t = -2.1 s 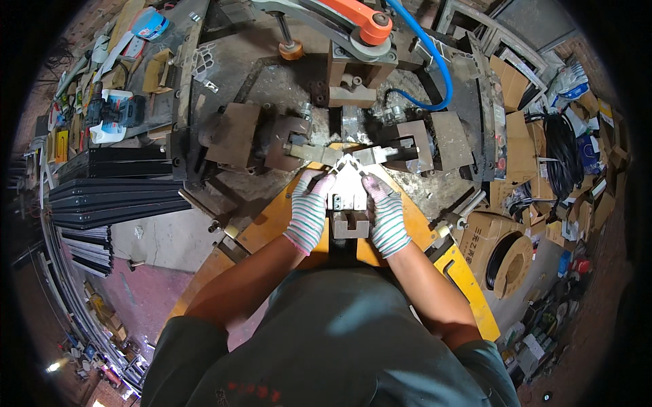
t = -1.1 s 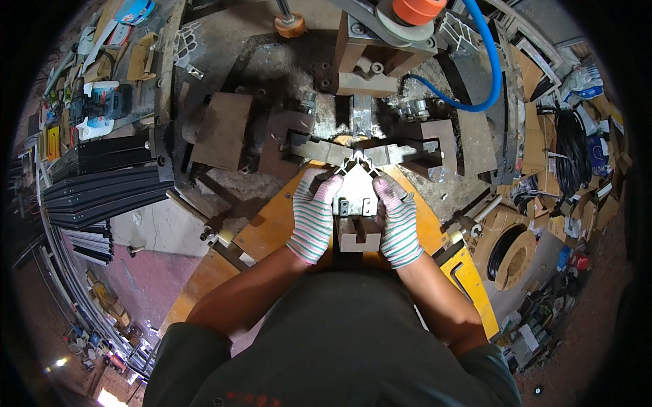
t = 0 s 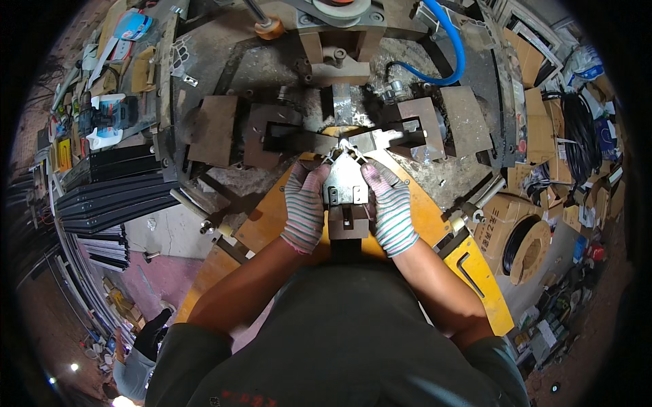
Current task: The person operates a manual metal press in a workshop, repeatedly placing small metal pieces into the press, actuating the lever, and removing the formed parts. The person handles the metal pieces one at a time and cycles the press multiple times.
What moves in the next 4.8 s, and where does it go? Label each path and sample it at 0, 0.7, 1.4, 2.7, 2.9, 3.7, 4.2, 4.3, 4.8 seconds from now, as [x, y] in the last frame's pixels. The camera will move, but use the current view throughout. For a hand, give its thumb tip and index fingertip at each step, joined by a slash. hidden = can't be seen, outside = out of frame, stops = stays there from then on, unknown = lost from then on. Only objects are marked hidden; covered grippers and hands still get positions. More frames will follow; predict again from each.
small silver aluminium corner bracket: [344, 149] [345, 145] [346, 145] [350, 144] [349, 144] [345, 174] [345, 206] stops
left hand: [322, 166]/[321, 160] [326, 158]/[329, 156] [328, 153]/[327, 158] [338, 154]/[342, 152] [338, 151]/[340, 148] [318, 177]/[308, 174] [298, 194]/[290, 188] [286, 208]/[279, 203] [266, 261]/[257, 252]
right hand: [364, 167]/[360, 162] [366, 161]/[363, 160] [370, 154]/[363, 150] [379, 149]/[374, 150] [379, 146]/[372, 142] [357, 173]/[359, 164] [370, 192]/[369, 174] [379, 205]/[377, 187] [432, 233]/[425, 223]

